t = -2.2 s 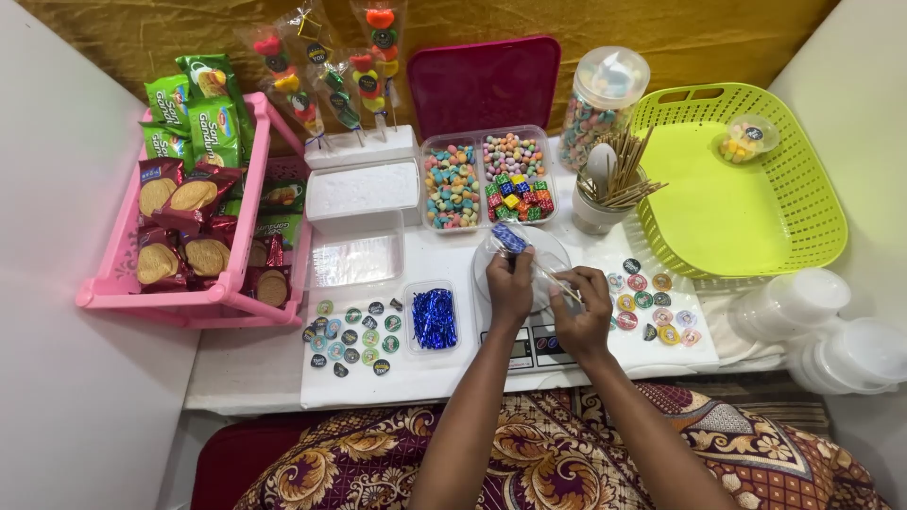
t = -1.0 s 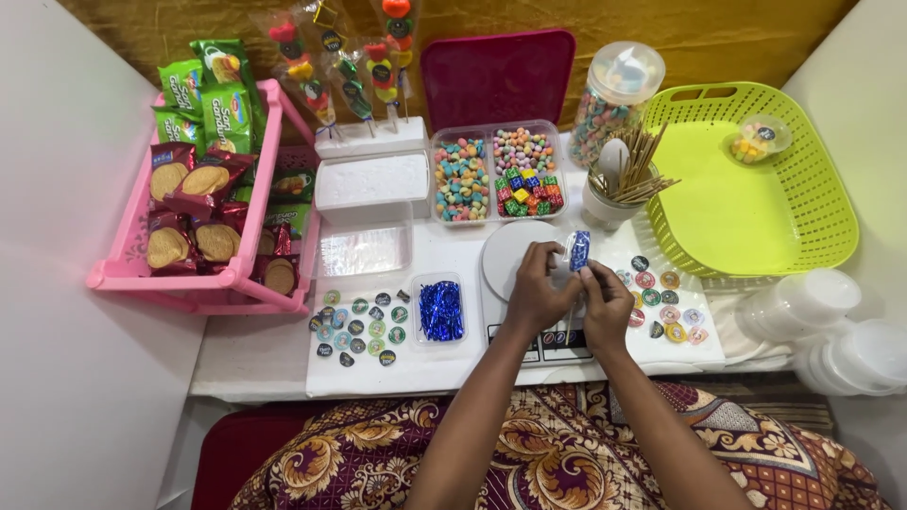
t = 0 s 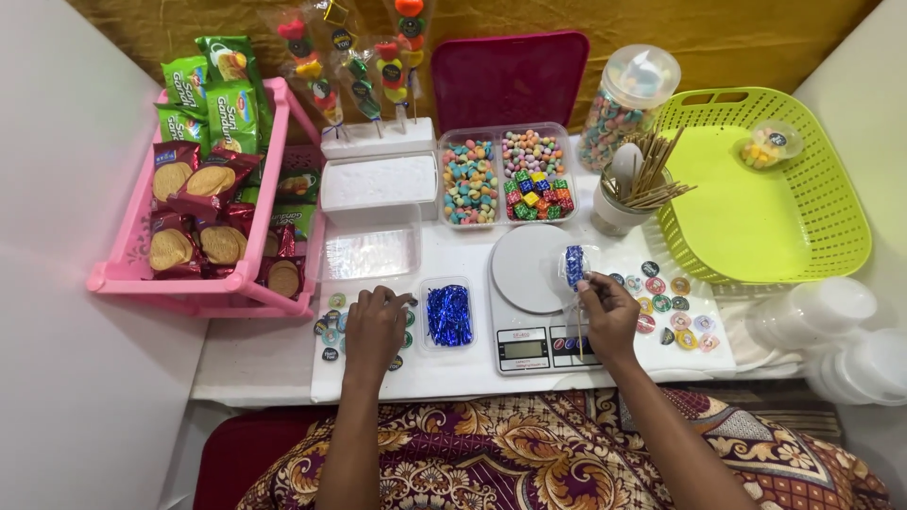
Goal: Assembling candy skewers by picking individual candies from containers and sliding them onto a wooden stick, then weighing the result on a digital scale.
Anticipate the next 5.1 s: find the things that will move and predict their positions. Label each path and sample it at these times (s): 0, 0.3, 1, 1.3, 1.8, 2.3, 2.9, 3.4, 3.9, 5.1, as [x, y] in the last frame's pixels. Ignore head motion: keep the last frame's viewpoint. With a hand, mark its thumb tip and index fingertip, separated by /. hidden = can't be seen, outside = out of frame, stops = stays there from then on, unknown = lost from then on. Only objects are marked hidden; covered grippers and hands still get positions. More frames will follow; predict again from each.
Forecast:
blue dice candy skewer in clear wrapper: [574, 271] [573, 269] [564, 273] [544, 278] [546, 276] [548, 277] [550, 268] [555, 276] stops
left hand: [400, 310]/[407, 299] [403, 308]/[407, 301] [482, 301]/[489, 299] [537, 286]/[543, 283] [542, 284]/[548, 278] [545, 275]/[542, 271] [548, 269]/[548, 267] [556, 274]/[555, 272] [546, 269]/[546, 274] [559, 276]/[554, 269]
right hand: [581, 285]/[582, 277] [581, 285]/[582, 277] [570, 288]/[570, 279] [556, 296]/[557, 280] [555, 297]/[555, 280] [557, 297]/[556, 279] [551, 276]/[556, 243] [560, 264]/[554, 259] [562, 271]/[544, 274] [562, 266]/[552, 255]

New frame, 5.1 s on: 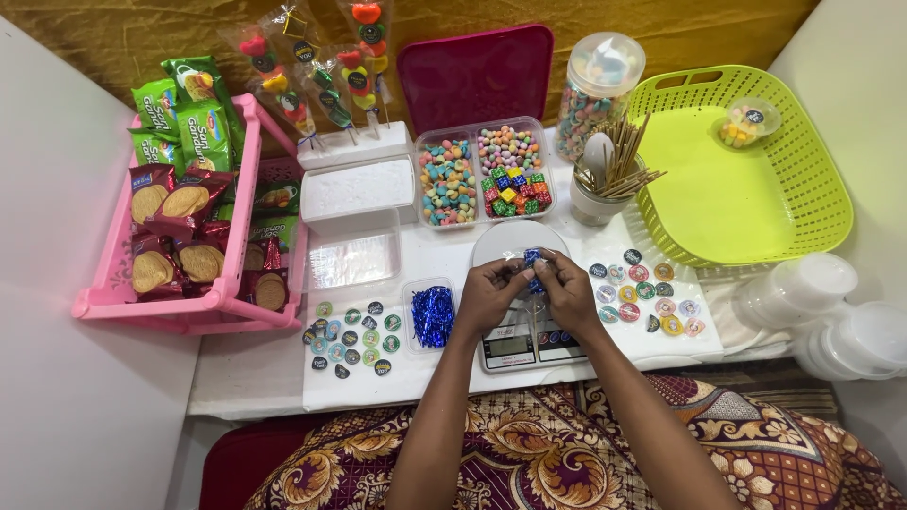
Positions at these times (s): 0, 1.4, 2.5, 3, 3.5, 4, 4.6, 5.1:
blue dice candy skewer in clear wrapper: [534, 273] [536, 274] [555, 266] [556, 258] [567, 250] [561, 251] [535, 230] [521, 238]
dark round sticker: hidden hidden hidden hidden hidden [563, 247] [536, 225] [521, 233]
left hand: [536, 271]/[532, 264] [537, 274]/[534, 270] [553, 299]/[541, 290] [552, 298]/[540, 291] [533, 300]/[540, 275] [535, 285]/[538, 281] [522, 263]/[524, 266] [509, 269]/[512, 263]
right hand: [541, 260]/[532, 250] [537, 263]/[534, 255] [552, 258]/[552, 247] [562, 253]/[560, 242] [573, 245]/[570, 234] [562, 253]/[565, 238] [534, 231]/[534, 215] [527, 247]/[534, 218]

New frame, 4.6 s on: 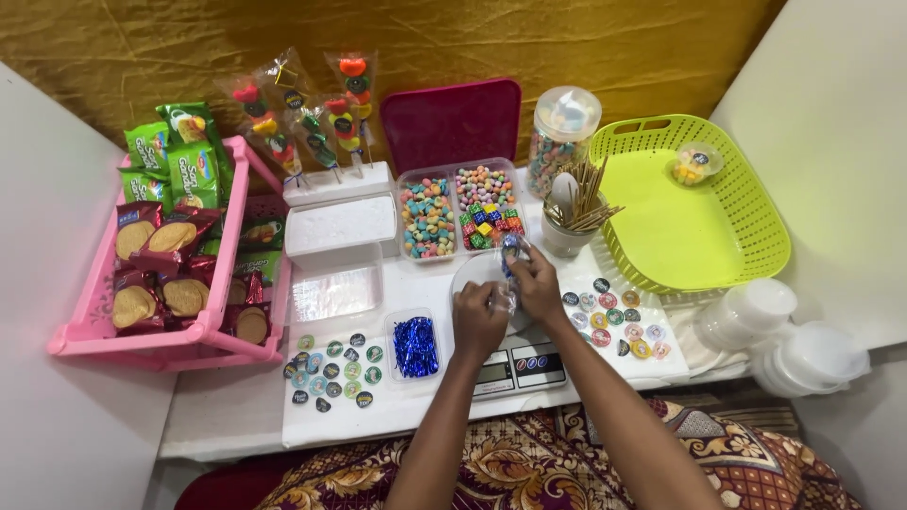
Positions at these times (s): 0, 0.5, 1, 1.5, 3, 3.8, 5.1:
blue dice candy skewer in clear wrapper: [510, 259] [497, 267] [502, 266] [504, 266] [479, 278] [454, 271] [469, 271]
dark round sticker: [510, 255] [497, 263] [502, 262] [506, 260] [476, 275] [452, 267] [466, 266]
left hand: [499, 291]/[501, 294] [487, 297]/[489, 291] [489, 298]/[493, 290] [498, 300]/[498, 283] [493, 290]/[490, 302] [461, 273]/[467, 287] [482, 276]/[483, 290]
right hand: [509, 260]/[508, 246] [503, 275]/[509, 249] [504, 274]/[502, 271] [511, 273]/[507, 271] [511, 290]/[484, 273] [493, 309]/[489, 272] [496, 282]/[495, 279]

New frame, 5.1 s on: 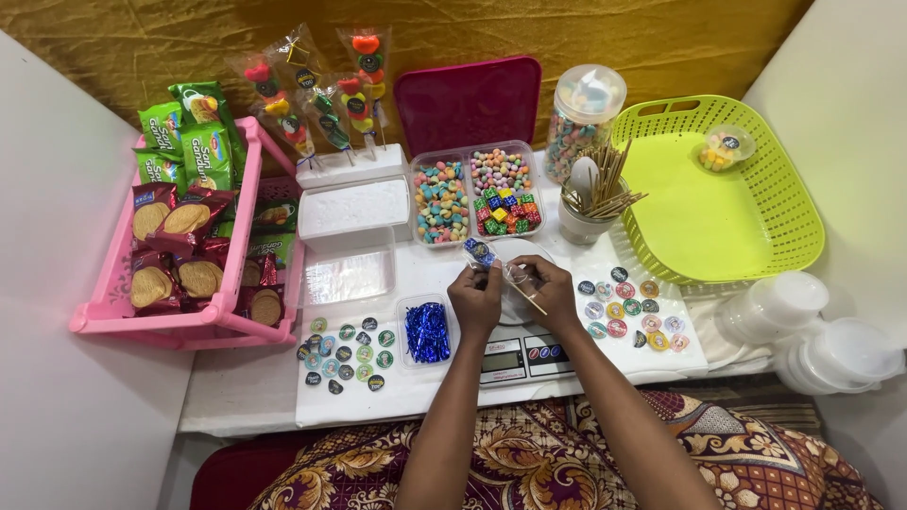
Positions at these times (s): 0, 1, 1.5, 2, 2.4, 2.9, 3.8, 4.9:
blue dice candy skewer in clear wrapper: [483, 256] [477, 255] [482, 256] [482, 256] [465, 231] [353, 140] [367, 133] [370, 135]
dark round sticker: [480, 251] [474, 249] [481, 252] [481, 250] [462, 222] [349, 131] [365, 127] [367, 127]
left hand: [497, 262]/[498, 276] [486, 261]/[490, 274] [492, 264]/[493, 280] [494, 265]/[495, 278] [477, 242]/[480, 248] [371, 156]/[364, 149] [377, 150]/[373, 141] [381, 150]/[375, 145]
right hand: [512, 268]/[510, 265] [517, 277]/[513, 263] [509, 274]/[514, 270] [513, 273]/[519, 268] [533, 274]/[520, 261] [518, 267]/[518, 272] stops

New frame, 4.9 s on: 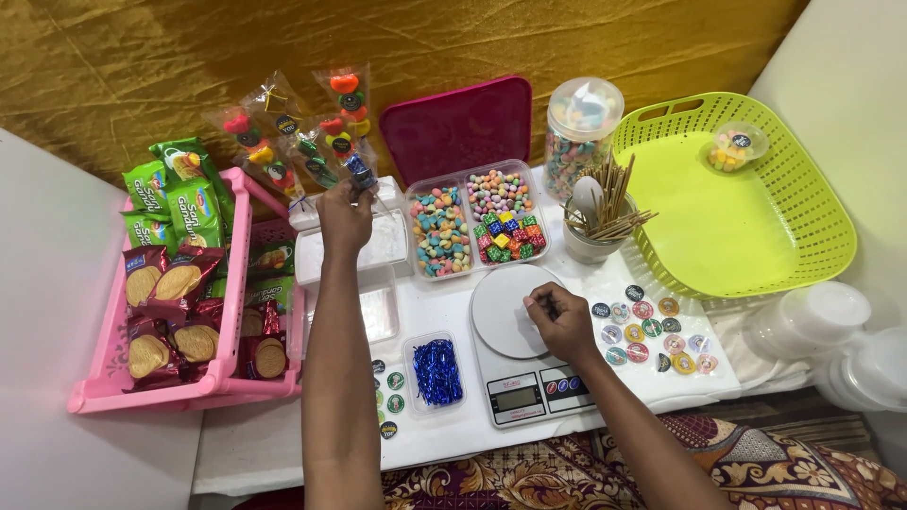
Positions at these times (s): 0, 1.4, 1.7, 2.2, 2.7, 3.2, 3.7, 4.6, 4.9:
left hand: [373, 188]/[366, 183] [374, 191]/[378, 185] [372, 192]/[374, 190] [371, 194]/[376, 193] [376, 195]/[381, 194] [373, 197]/[381, 195] [375, 191]/[355, 179] [382, 194]/[380, 191] [382, 196]/[381, 194]

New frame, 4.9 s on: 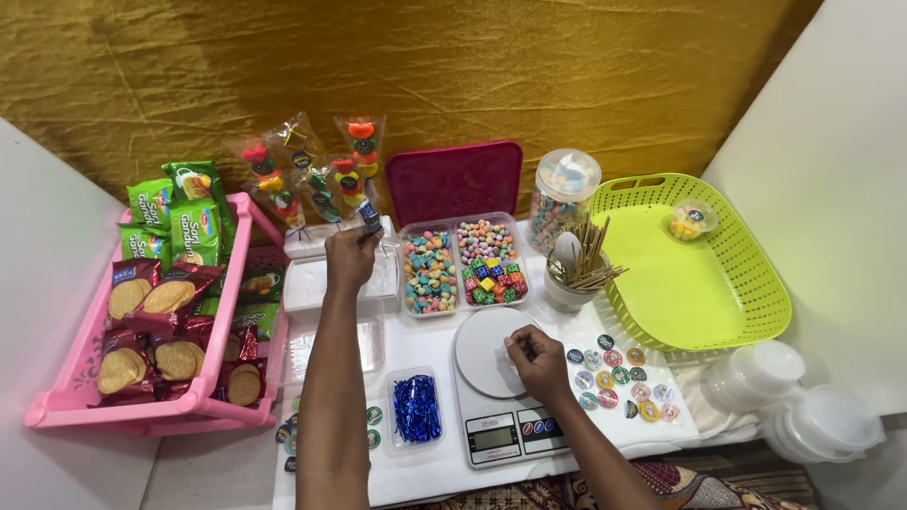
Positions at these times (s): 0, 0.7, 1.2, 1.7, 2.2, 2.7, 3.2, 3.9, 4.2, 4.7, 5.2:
left hand: [380, 232]/[379, 230] [382, 238]/[381, 235] [376, 242]/[370, 234] [375, 245]/[365, 228] [445, 303]/[441, 300] [503, 347]/[501, 343] [510, 352]/[509, 350] stops
right hand: [510, 340]/[510, 346] [510, 338]/[510, 345] [508, 338]/[509, 345] [509, 337]/[509, 344] [509, 338]/[511, 347] [514, 334]/[509, 342] [516, 333]/[511, 341] [611, 264]/[619, 260] [615, 267]/[619, 267] [611, 278]/[620, 269] [607, 276]/[614, 274]

